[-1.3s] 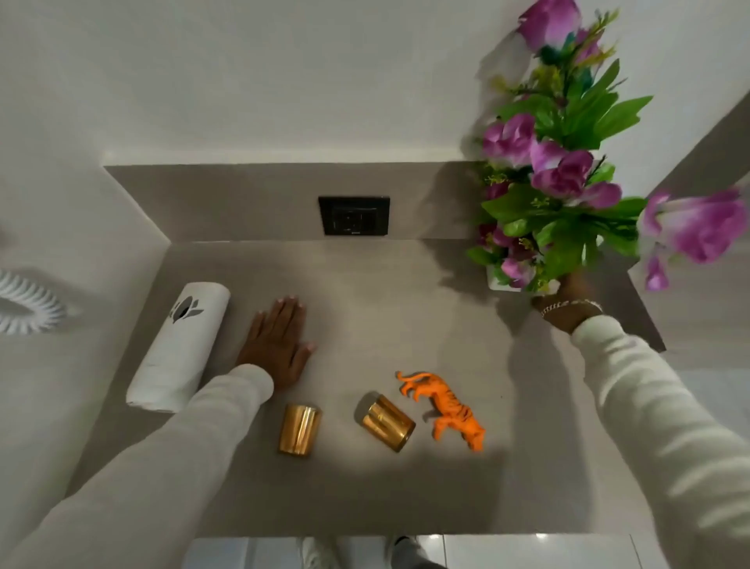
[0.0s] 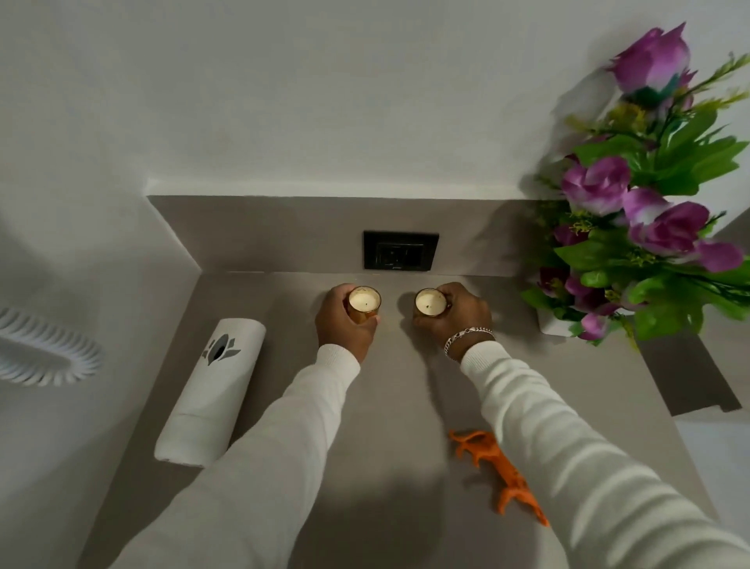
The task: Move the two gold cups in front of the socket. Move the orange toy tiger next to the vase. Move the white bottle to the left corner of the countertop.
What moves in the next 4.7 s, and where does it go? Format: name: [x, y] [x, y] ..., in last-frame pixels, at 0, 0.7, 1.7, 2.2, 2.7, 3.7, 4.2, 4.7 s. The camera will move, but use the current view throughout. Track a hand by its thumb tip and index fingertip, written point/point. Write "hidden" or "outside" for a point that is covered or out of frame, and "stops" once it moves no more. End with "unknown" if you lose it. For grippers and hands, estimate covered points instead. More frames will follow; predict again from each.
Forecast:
orange toy tiger: [504, 472] [504, 472] [488, 308] [494, 323] stops
white bottle with gray emblem: [212, 391] [212, 391] [212, 391] [212, 391] [221, 393] [207, 385] [201, 296] [188, 253]
left hand: [382, 321]/[357, 291] [379, 376]/[357, 341] [395, 396]/[369, 354] [346, 372]/[329, 328] [241, 392]/[199, 381] [253, 422]/[197, 410] [240, 331]/[196, 327] [229, 290]/[185, 289]
right hand: [416, 312]/[433, 297] [471, 426]/[488, 402] [493, 293]/[511, 298] [383, 436]/[398, 393] [351, 457]/[369, 401] [351, 458]/[370, 400] [345, 449]/[368, 411] [345, 429]/[372, 401]

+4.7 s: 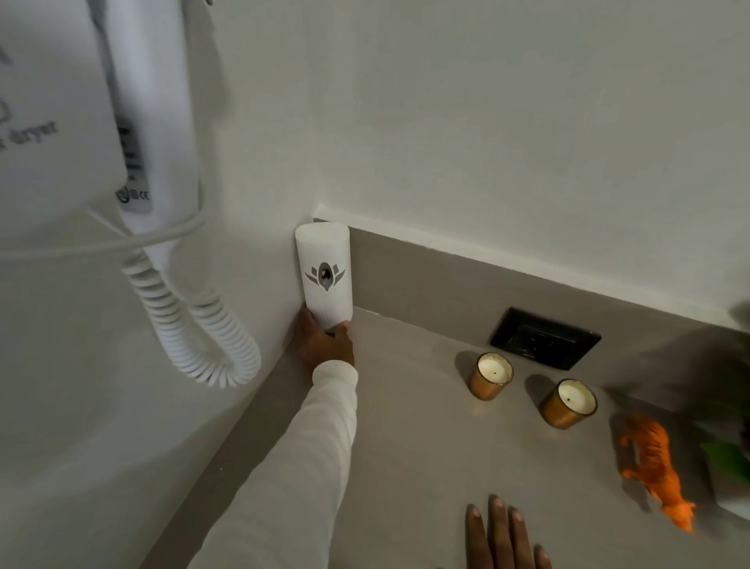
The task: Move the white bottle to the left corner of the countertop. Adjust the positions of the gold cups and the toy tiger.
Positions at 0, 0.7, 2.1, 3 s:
white vase with purple flowers: [732, 452] [732, 452] [732, 452] outside
gold candle cup: [490, 375] [491, 377] [494, 360] [494, 360]
orange toy tiger: [656, 469] [656, 469] [655, 433] [652, 445]
left hand: [348, 324]/[309, 311] [507, 411]/[476, 367] [537, 502]/[493, 439] [579, 553]/[521, 484]
right hand: [444, 536]/[477, 509] [551, 422]/[603, 420] [666, 449]/[668, 450] outside

